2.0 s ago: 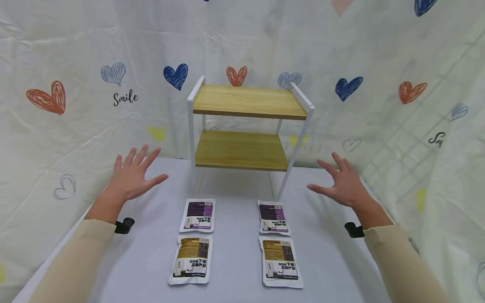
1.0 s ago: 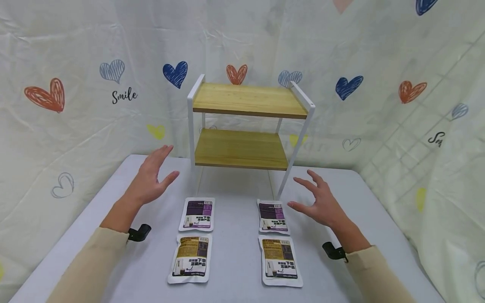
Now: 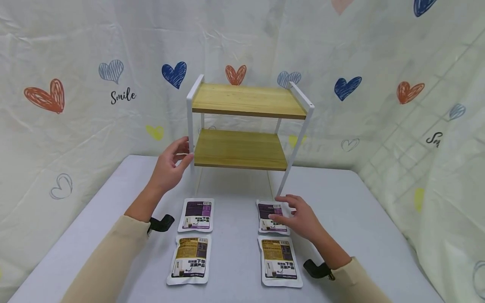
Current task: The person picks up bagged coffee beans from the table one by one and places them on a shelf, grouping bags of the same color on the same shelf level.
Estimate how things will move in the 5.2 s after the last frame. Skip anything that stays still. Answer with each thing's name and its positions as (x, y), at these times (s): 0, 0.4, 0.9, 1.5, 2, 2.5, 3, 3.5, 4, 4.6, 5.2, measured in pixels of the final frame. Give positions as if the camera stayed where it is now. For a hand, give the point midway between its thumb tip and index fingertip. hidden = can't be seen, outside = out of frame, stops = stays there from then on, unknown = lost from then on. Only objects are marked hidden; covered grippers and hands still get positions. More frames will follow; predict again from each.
right hand: (279, 209) (277, 212) (276, 217) (276, 219) (276, 219) (276, 219) (275, 218) (277, 217) (275, 216) (275, 212) (275, 210)

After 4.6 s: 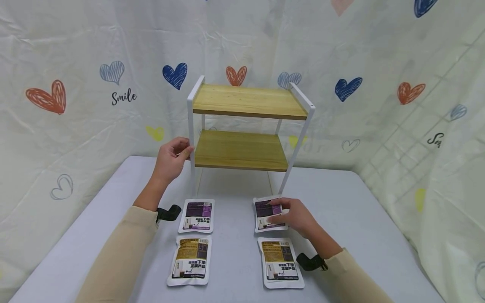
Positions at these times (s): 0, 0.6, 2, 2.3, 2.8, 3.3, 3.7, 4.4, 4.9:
purple-labeled white coffee bag: (270, 214) (270, 211) (275, 195) (277, 191) (278, 185) (280, 178) (282, 171) (284, 160) (286, 149)
right hand: (275, 213) (276, 210) (283, 195) (285, 191) (286, 184) (289, 177) (292, 171) (293, 158) (295, 146)

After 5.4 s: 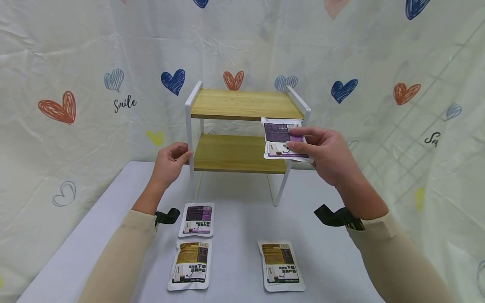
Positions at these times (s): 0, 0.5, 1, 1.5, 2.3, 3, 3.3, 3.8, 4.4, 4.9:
purple-labeled white coffee bag: (285, 139) (285, 129) (284, 122) (283, 118) (280, 115) (279, 111) (277, 110) (274, 108) (273, 107) (272, 105)
right hand: (295, 135) (295, 125) (294, 119) (293, 118) (292, 117) (291, 113) (291, 112) (290, 112) (289, 111) (287, 109)

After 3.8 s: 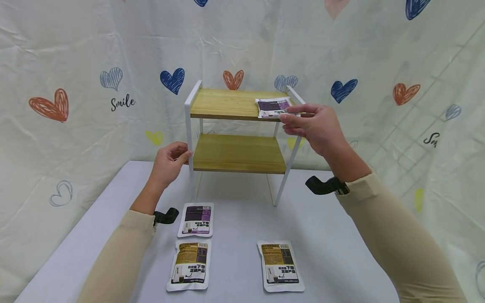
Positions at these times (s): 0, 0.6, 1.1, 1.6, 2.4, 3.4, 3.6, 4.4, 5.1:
right hand: (291, 112) (290, 110) (288, 109) (286, 109) (287, 114) (264, 163) (259, 172) (230, 195) (211, 208)

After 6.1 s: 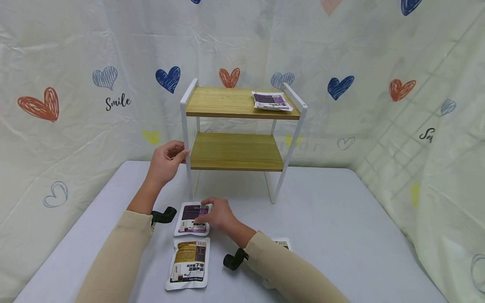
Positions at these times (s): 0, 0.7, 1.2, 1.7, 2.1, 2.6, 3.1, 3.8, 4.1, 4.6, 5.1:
purple-labeled white coffee bag: (193, 219) (192, 219) (190, 219) (191, 219) (191, 219) (191, 220) (191, 219) (195, 217) (198, 214) (202, 209) (205, 204)
right hand: (203, 214) (203, 216) (201, 215) (200, 216) (200, 216) (201, 217) (200, 216) (204, 213) (208, 210) (212, 205) (214, 199)

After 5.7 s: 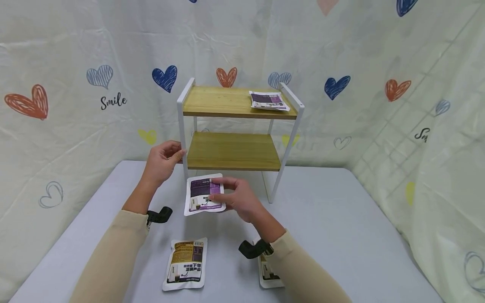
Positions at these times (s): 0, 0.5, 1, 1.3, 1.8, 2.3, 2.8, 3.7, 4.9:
purple-labeled white coffee bag: (205, 194) (206, 188) (208, 178) (209, 173) (211, 161) (213, 150) (216, 138) (216, 122) (216, 112)
right hand: (216, 189) (217, 181) (220, 174) (222, 169) (225, 158) (228, 147) (232, 134) (231, 119) (227, 117)

